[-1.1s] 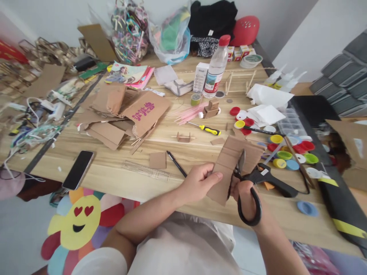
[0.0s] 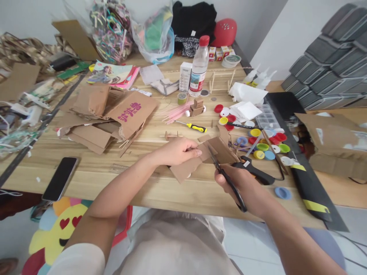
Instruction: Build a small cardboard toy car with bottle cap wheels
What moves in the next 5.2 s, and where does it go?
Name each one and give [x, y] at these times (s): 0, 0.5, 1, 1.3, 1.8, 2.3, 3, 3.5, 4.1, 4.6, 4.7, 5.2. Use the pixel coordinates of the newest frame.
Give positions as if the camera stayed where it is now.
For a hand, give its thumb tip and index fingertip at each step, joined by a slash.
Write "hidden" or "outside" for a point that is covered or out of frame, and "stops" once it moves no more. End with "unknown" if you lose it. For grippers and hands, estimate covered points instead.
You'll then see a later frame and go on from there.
black-handled scissors: [225, 176] [227, 170] [226, 172] [228, 172] [226, 171] [225, 168] [229, 169] [252, 143] [251, 141] stops
notched cardboard sheet: [206, 154] [213, 148] [213, 148] [216, 148] [218, 147] [219, 146] [223, 147] [202, 150] stops
small creased cardboard strip: hidden hidden hidden hidden hidden hidden hidden [177, 135] [163, 129] [170, 129] [170, 132] [175, 133]
left hand: [202, 153]/[187, 157] [205, 146]/[191, 158] [203, 144]/[188, 153] [202, 144]/[187, 152] [204, 144]/[188, 150] [206, 143]/[189, 148] [211, 146]/[198, 151] [190, 126]/[178, 135] [162, 127]/[161, 133] [169, 133]/[169, 134] [174, 138]/[168, 140] [172, 139]/[168, 138]
right hand: [213, 174]/[223, 185] [218, 169]/[225, 181] [213, 169]/[223, 181] [221, 167]/[224, 181] [217, 164]/[219, 179] [215, 163]/[227, 181] [210, 163]/[231, 182] [234, 149]/[259, 153] [196, 127]/[204, 134] [166, 123]/[168, 117] [165, 126]/[166, 120] [170, 126]/[170, 122]

